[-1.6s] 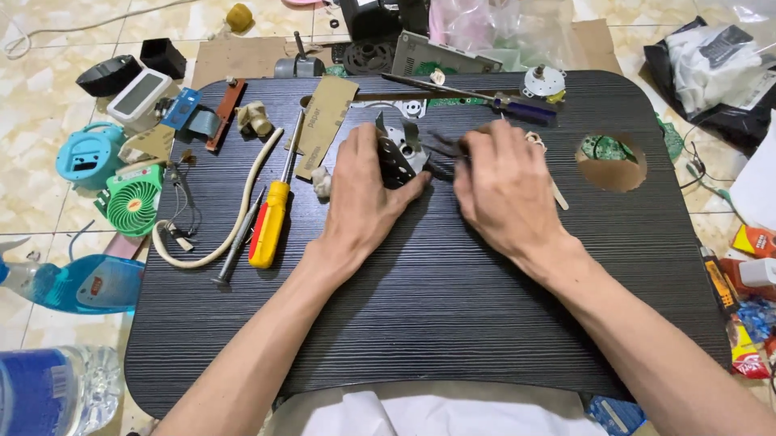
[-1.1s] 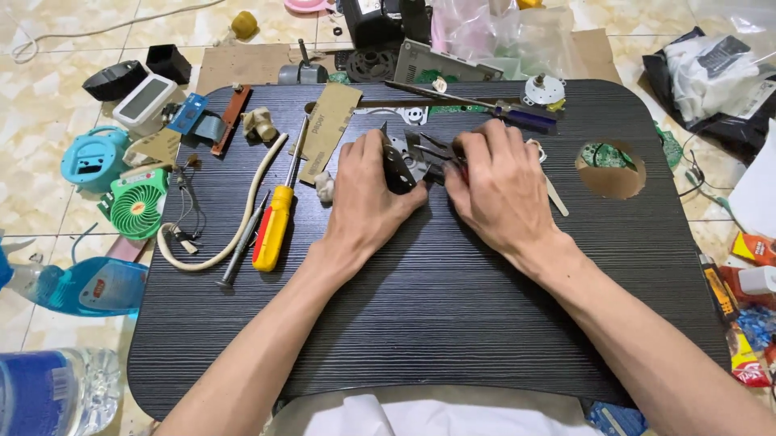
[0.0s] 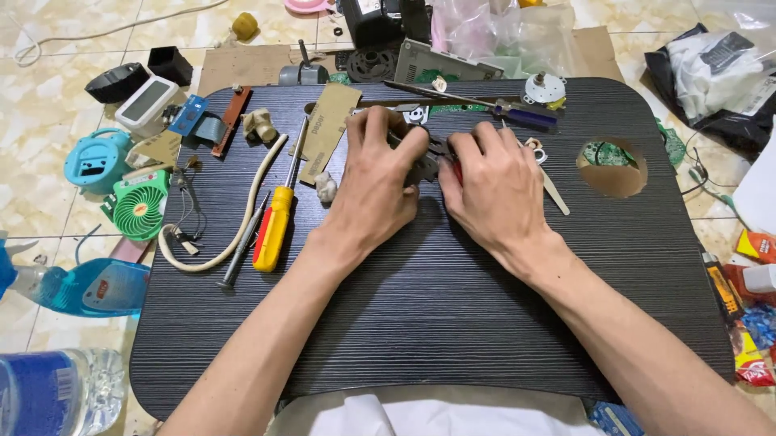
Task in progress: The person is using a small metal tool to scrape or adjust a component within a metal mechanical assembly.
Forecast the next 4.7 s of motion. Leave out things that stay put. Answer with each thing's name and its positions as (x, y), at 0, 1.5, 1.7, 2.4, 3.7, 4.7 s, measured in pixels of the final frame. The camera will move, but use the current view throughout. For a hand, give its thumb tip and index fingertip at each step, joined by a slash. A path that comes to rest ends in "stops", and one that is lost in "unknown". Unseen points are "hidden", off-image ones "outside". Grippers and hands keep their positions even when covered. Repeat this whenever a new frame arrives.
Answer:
gray metal bracket assembly: (415, 157) (421, 149) (421, 145) (418, 139) (408, 134) (411, 138)
left hand: (406, 185)/(418, 150) (460, 185)/(410, 112) (465, 179)/(407, 111) (449, 162)/(405, 115) (442, 160)/(385, 126) (434, 180)/(389, 135)
right hand: (445, 159)/(454, 142) (462, 175)/(460, 145) (458, 173)/(458, 144) (445, 156)/(455, 141) (452, 152)/(452, 130) (462, 155)/(456, 132)

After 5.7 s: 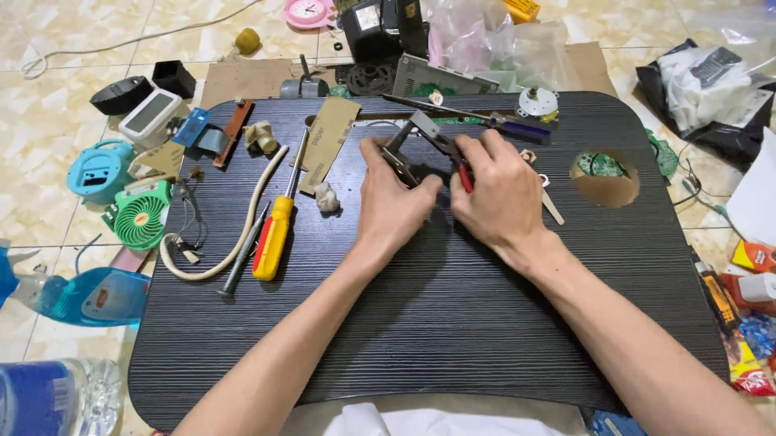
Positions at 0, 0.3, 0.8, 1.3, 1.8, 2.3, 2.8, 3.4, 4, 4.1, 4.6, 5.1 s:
gray metal bracket assembly: (407, 147) (400, 135) (406, 137) (397, 140) (396, 139) (396, 137) (401, 139) (403, 142) (412, 132) (417, 142) (419, 147) (424, 152)
red-handled pliers: (457, 160) (460, 151) (512, 166) (591, 143) (584, 139) (596, 165) stops
small dark sandpaper piece: hidden hidden (464, 191) (464, 191) (464, 191) (466, 188) (455, 165) hidden hidden hidden hidden hidden
left hand: (433, 183)/(394, 146) (426, 154)/(407, 155) (390, 115)/(416, 132) (363, 102)/(417, 117) (362, 109)/(403, 112) (361, 110)/(396, 110) (373, 112)/(385, 112) (344, 107)/(412, 115) (396, 128)/(398, 125) (403, 123)/(403, 131) (385, 105)/(392, 133) (423, 103)/(404, 126)
right hand: (465, 172)/(457, 143) (469, 166)/(464, 139) (501, 172)/(508, 147) (583, 152)/(600, 138) (580, 144)/(591, 135) (467, 195)/(465, 184) (458, 166)/(455, 160) (444, 182)/(437, 165) (446, 179)/(440, 159) (454, 172)/(448, 151) (450, 169)/(446, 154) (438, 179)/(435, 163)

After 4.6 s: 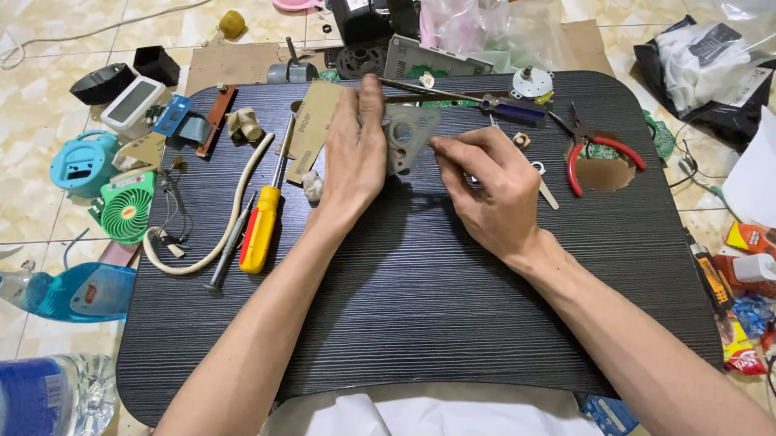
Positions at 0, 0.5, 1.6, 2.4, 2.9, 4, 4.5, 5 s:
left hand: (370, 88)/(380, 119) (410, 86)/(393, 112) (384, 86)/(373, 138) (396, 97)/(379, 138) (397, 95)/(384, 138) stops
right hand: (440, 155)/(435, 139) (428, 166)/(424, 149) (417, 163)/(410, 154) (408, 173)/(399, 162) (424, 150)/(414, 141) (406, 176)/(395, 161) (415, 171)/(403, 152) (426, 161)/(418, 146)

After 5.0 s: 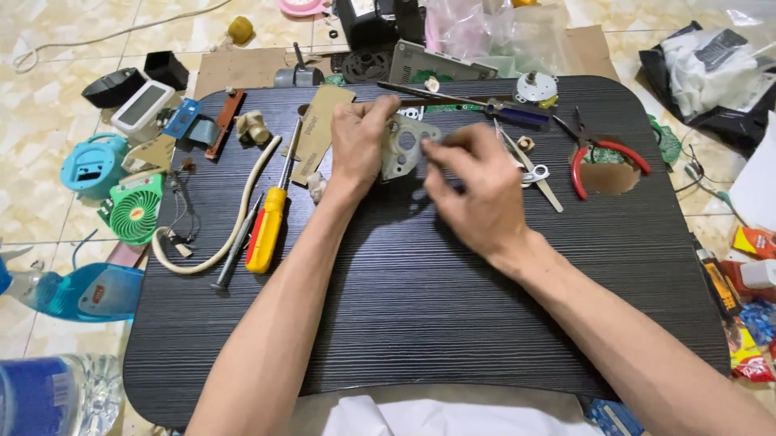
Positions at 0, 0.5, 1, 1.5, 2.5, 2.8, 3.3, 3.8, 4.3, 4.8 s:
right hand: (431, 163)/(423, 148) (427, 163)/(420, 150) (412, 180)/(403, 170) (436, 157)/(426, 147) (414, 174)/(404, 166) (437, 152)/(425, 146) (429, 159)/(415, 152) (428, 169)/(413, 162) (437, 153)/(427, 144) (411, 168)/(403, 160)

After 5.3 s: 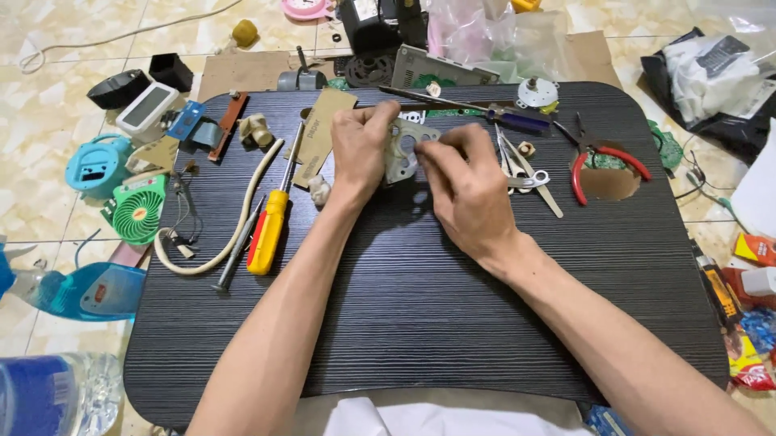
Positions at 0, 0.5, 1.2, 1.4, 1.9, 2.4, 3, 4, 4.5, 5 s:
gray metal bracket assembly: (405, 147) (408, 143) (412, 140) (413, 137) (413, 137) (414, 139) (413, 136) (406, 127) stops
metal tweezers: (533, 177) (533, 177) (533, 177) (533, 177) (533, 177) (533, 177) (533, 177) (533, 177) (507, 144) (496, 132)
left hand: (405, 105)/(391, 147) (399, 102)/(386, 148) (397, 103)/(395, 148) (394, 99)/(395, 146) (399, 99)/(396, 149) (400, 99)/(400, 148) (397, 98)/(398, 147) (378, 92)/(373, 148) (383, 92)/(375, 149) (384, 91)/(374, 149)
right hand: (422, 152)/(417, 146) (404, 169)/(395, 162) (415, 165)/(407, 158) (407, 165)/(403, 156) (408, 171)/(400, 161) (422, 158)/(415, 151) (405, 171)/(397, 160) (521, 158)/(534, 150) (517, 158)/(526, 155) (518, 153)/(526, 141)

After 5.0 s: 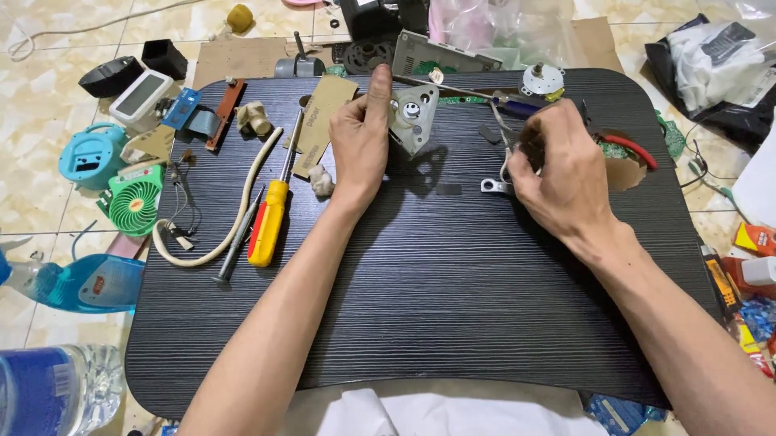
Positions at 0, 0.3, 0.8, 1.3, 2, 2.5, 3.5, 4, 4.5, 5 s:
gray metal bracket assembly: (411, 117) (412, 119) (413, 118) (411, 118) (427, 128) stops
metal tweezers: (501, 124) (506, 115) (506, 133) (510, 129) (502, 143) (479, 164) (489, 158) (488, 156) (479, 162) (488, 153)
small white-handled scissors: (507, 161) (513, 158) (503, 153) (532, 165) stops
left hand: (386, 81)/(375, 141) (387, 82)/(377, 142) (386, 83)/(376, 141) (387, 82)/(375, 142) (405, 84)/(400, 148) (413, 87)/(410, 140) (407, 89)/(402, 143) (405, 83)/(401, 145) (404, 79)/(400, 146) (401, 77)/(399, 149)
right hand: (522, 146)/(531, 133) (523, 136)/(519, 128) (519, 144)/(518, 128) (520, 137)/(524, 127) (474, 135)/(456, 131) (432, 162)/(442, 153) (434, 148)/(444, 140) (429, 140)/(441, 134) (424, 146)/(439, 140) (436, 138)/(451, 133)

